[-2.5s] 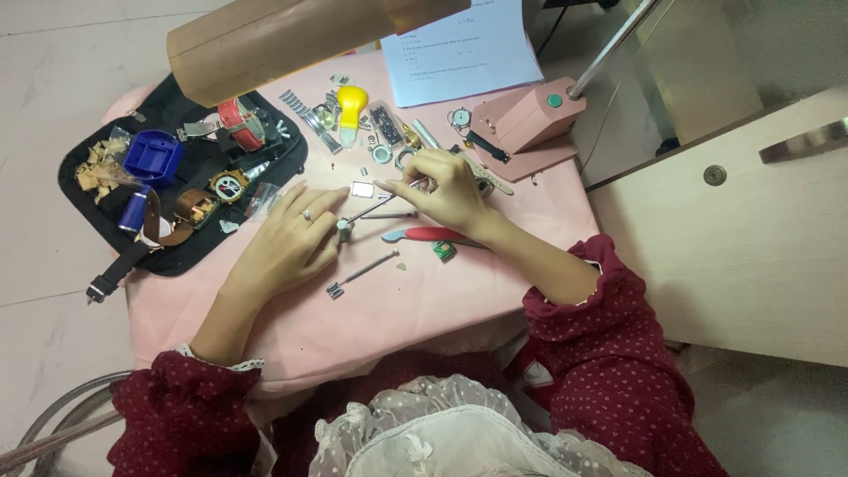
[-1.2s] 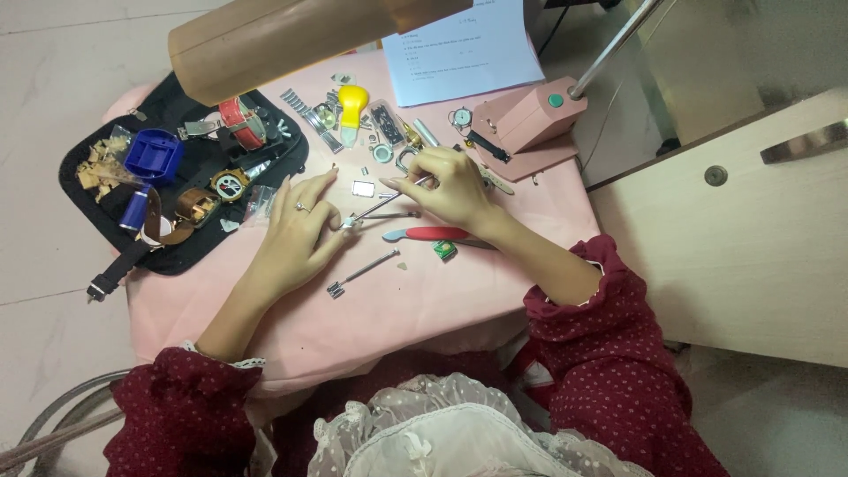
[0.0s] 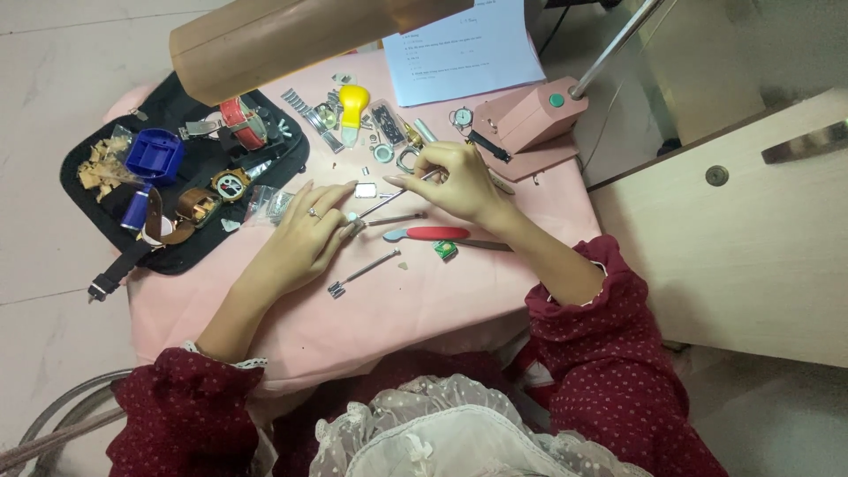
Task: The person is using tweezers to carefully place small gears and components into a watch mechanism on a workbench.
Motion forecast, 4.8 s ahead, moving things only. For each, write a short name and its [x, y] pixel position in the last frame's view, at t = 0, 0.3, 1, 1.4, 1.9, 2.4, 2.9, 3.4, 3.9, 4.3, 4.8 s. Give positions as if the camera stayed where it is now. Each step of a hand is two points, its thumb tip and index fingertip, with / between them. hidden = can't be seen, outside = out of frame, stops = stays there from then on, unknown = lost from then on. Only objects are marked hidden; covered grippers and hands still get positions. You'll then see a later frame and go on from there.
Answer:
right hand: [392, 180]/[418, 181] [391, 186]/[419, 186] [391, 187]/[417, 185] [393, 187]/[419, 183] [390, 186]/[413, 186] [390, 189]/[412, 188] [389, 188]/[412, 187] [389, 189]/[410, 190] [388, 191]/[410, 189] [386, 192]/[409, 188] [384, 197]/[407, 194]

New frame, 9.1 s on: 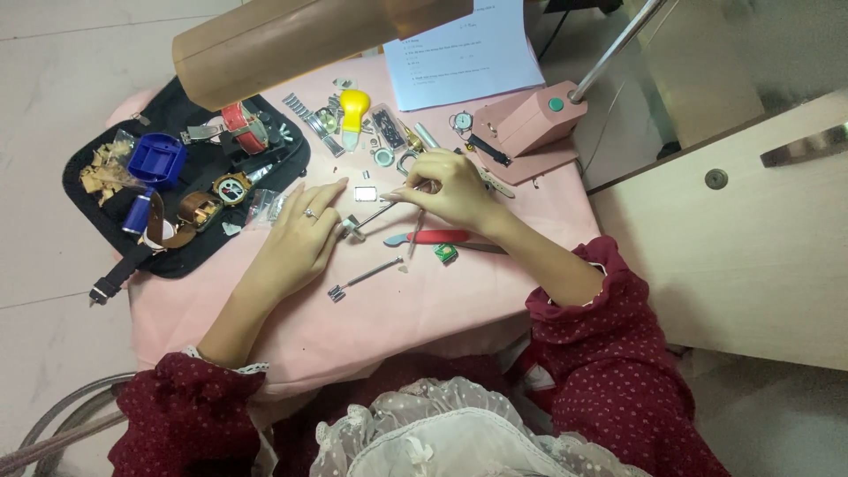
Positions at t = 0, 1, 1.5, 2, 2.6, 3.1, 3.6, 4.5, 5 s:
right hand: [388, 193]/[407, 189] [378, 207]/[398, 204] [379, 208]/[400, 204] [389, 191]/[412, 191] [389, 190]/[412, 192] [392, 184]/[419, 186] [393, 186]/[417, 189] [394, 182]/[420, 184] [387, 193]/[414, 195]

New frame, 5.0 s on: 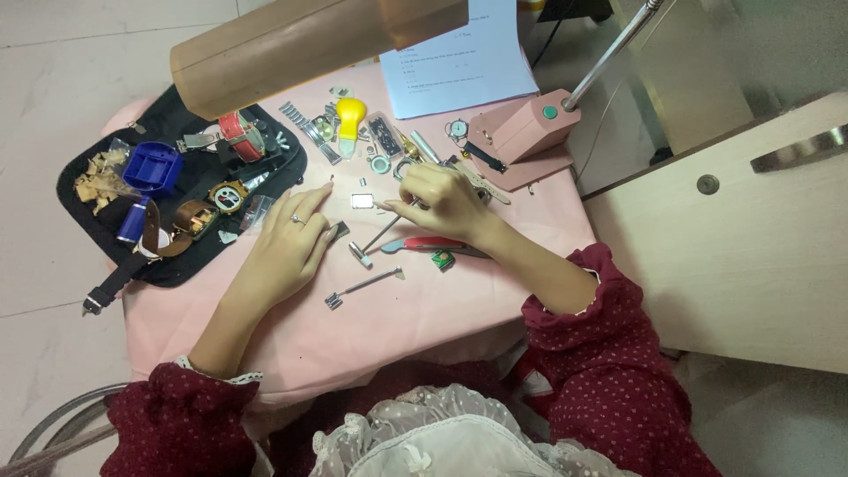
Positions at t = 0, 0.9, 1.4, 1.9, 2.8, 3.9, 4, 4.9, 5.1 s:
small watchmaker's hammer: [387, 228] [394, 217] [382, 241] [377, 248] [397, 300] [404, 301] [402, 295] [398, 285] [406, 307]
right hand: [385, 201]/[411, 203] [392, 187]/[417, 196] [379, 205]/[405, 211] [374, 211]/[401, 217] [358, 263]/[349, 258] [368, 273]/[350, 251] [368, 268]/[350, 242] [371, 253]/[356, 230] [377, 280]/[374, 274]

